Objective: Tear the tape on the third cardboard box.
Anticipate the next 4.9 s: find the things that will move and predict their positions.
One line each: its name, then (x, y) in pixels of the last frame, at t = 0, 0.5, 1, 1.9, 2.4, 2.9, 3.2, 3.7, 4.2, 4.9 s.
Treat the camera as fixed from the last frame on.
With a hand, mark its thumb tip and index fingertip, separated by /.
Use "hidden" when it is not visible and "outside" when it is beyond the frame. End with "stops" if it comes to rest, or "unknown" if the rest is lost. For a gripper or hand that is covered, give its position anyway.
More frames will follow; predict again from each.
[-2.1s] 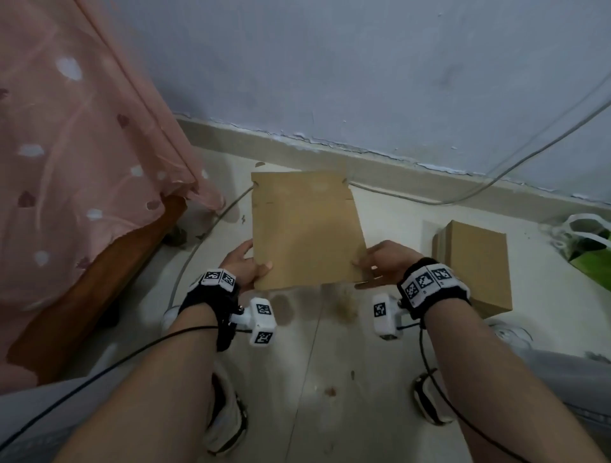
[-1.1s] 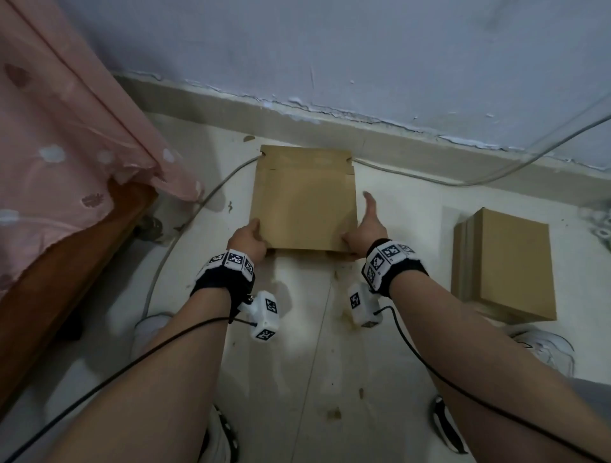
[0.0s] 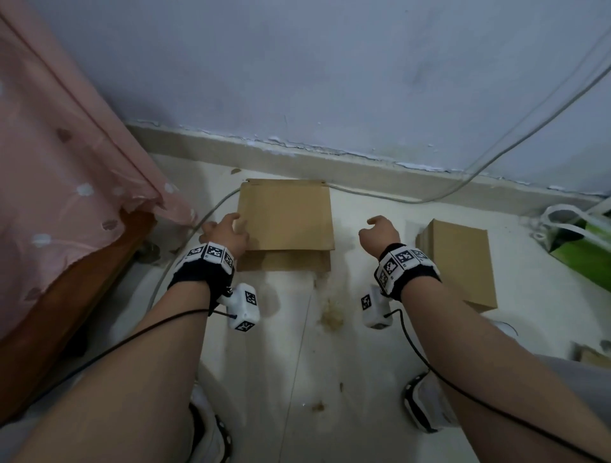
flattened cardboard box: (285, 216) (272, 215) stops
taped cardboard box: (459, 262) (459, 262) (457, 259) (294, 280) (272, 339) (265, 328) (273, 326) (268, 328) (273, 330) (276, 328)
left hand: (249, 230)/(238, 217) (314, 264)/(314, 269) (336, 274)/(336, 277) (276, 294)/(259, 253) (245, 326)/(242, 303) (245, 324)/(234, 299) (271, 332)/(244, 288) (265, 318)/(243, 285) (276, 306)/(242, 298) (284, 300)/(239, 292)
right hand: (367, 232)/(371, 223) (429, 267)/(443, 268) (418, 291)/(475, 273) (318, 255)/(304, 291) (280, 322)/(292, 312) (262, 326)/(283, 275) (283, 305)/(276, 275) (291, 308)/(276, 289) stops

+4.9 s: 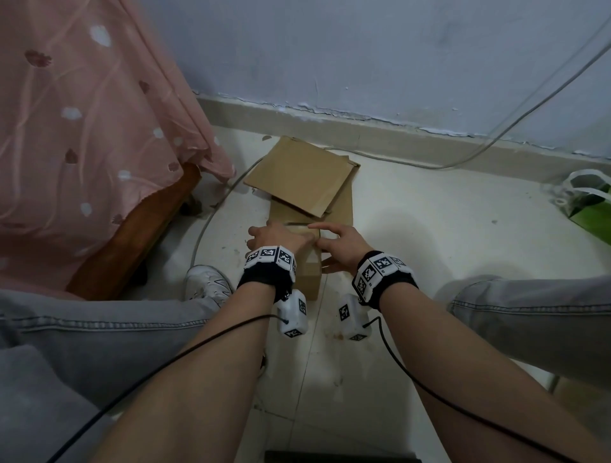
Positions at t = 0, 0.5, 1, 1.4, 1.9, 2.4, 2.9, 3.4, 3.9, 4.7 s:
left hand: (313, 236)/(275, 231) (310, 233)/(274, 230) (307, 236)/(275, 233) (313, 233)/(281, 234) (310, 241)/(284, 238) (307, 235)/(284, 230) (295, 240)/(301, 236) (294, 239)/(297, 240) (291, 245)/(299, 231) (291, 240)/(298, 244)

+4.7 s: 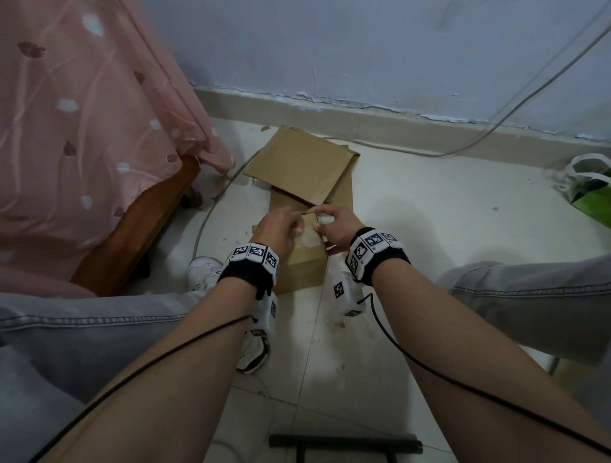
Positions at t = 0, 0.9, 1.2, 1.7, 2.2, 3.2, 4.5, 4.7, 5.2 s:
taped cardboard box: (303, 252) (307, 243) (306, 247) (323, 239) (318, 236) (338, 223) (388, 221) (394, 218) (394, 218)
strip of clear tape: hidden (276, 220) (276, 226) (294, 217) (292, 232) hidden hidden (332, 248) (337, 244)
left hand: (291, 230)/(297, 234) (259, 210)/(259, 210) (286, 219)/(265, 219) (287, 223)/(281, 213) (290, 232)/(288, 227) (239, 256)/(236, 253) (332, 250)/(331, 249) (327, 245)/(334, 245) (341, 248)/(336, 239)
right hand: (313, 224)/(304, 214) (338, 218)/(325, 206) (336, 222)/(323, 211) (351, 228)/(346, 226) (300, 249)/(335, 196) (355, 218)/(379, 195) (418, 213)/(430, 201) (421, 211)/(435, 203) (423, 209)/(436, 207)

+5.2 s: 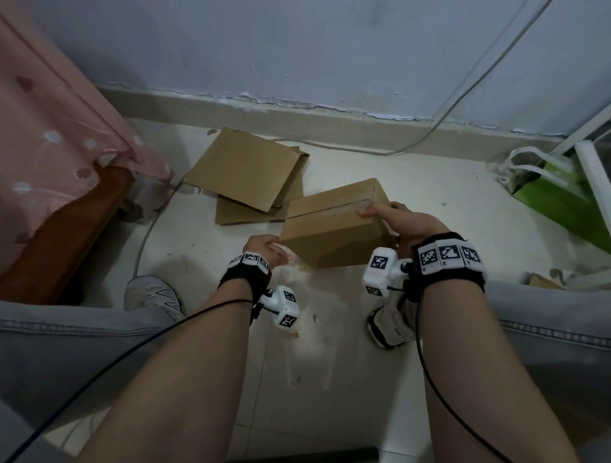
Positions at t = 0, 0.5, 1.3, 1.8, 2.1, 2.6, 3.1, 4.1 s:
taped cardboard box: (335, 224) (346, 223) (356, 223) (356, 223) (357, 227) (351, 231) stops
strip of clear tape: (284, 253) (287, 250) (295, 246) (299, 243) hidden hidden hidden hidden
left hand: (289, 257)/(284, 248) (288, 265)/(283, 243) (298, 251)/(307, 255) (297, 258)/(301, 251) (298, 254)/(308, 257) (306, 259)/(301, 258) (295, 251)/(297, 252) (295, 254)/(302, 249)
right hand: (360, 214)/(378, 210) (374, 211)/(375, 222) (383, 212)/(391, 218) (384, 213)/(391, 216) (382, 216)/(393, 220) (374, 220)/(389, 223) stops

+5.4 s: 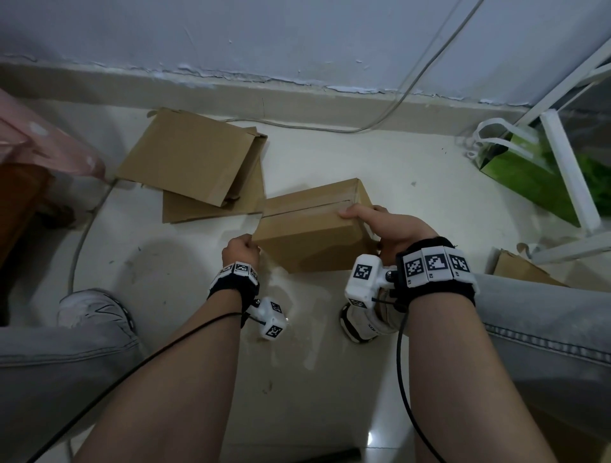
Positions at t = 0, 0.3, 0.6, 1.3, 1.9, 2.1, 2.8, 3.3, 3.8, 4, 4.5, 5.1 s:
taped cardboard box: (314, 226) (324, 218) (334, 198) (192, 269) (222, 260) (222, 254) (277, 204) (308, 181) (323, 183) stops
left hand: (249, 245)/(257, 245) (250, 234)/(254, 234) (235, 226)/(228, 228) (93, 230)/(143, 248) (163, 279)/(165, 256) (152, 266)/(163, 255) (139, 268)/(153, 264) (238, 292)/(235, 248) (252, 253)/(247, 254) (253, 250)/(250, 243) (260, 251)/(267, 244) (252, 260)/(271, 258)
right hand: (337, 214)/(354, 216) (353, 204)/(359, 218) (353, 175)/(370, 184) (238, 272)/(251, 265) (223, 222)/(270, 212) (242, 211)/(266, 210) (315, 237)/(330, 183) (304, 226)/(355, 181) (317, 222)/(367, 186) (319, 221)/(368, 186) (319, 218)/(367, 188) (314, 217)/(362, 188)

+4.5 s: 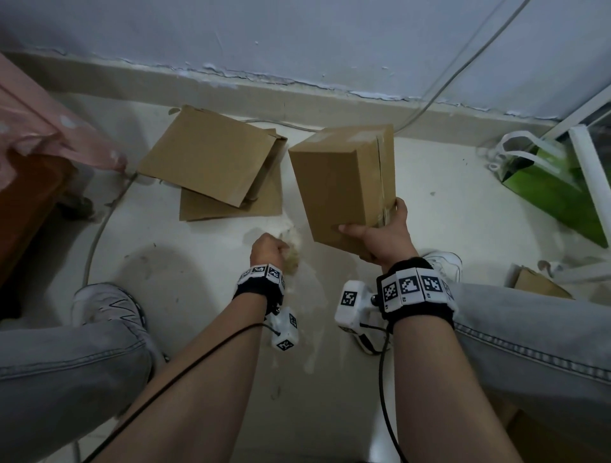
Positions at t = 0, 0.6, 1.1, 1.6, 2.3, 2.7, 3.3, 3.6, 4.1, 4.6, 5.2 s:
taped cardboard box: (345, 189) (342, 189) (340, 189) (257, 188) (181, 287) (201, 270) (199, 263) (199, 263) (198, 262) (207, 259) (204, 260)
left hand: (275, 254)/(282, 247) (266, 262)/(286, 262) (267, 257)/(280, 256) (186, 155)/(226, 177) (154, 253)/(162, 260) (182, 250)/(169, 248) (182, 242)/(168, 242) (183, 244)/(170, 242) stops
right hand: (340, 224)/(390, 196) (335, 224)/(384, 196) (333, 225)/(383, 196) (297, 254)/(303, 177) (174, 270)/(209, 265) (223, 255)/(219, 239) (209, 263)/(226, 248) (211, 247)/(225, 244) (233, 247)/(232, 242) (244, 226)/(248, 237) (243, 228)/(246, 235)

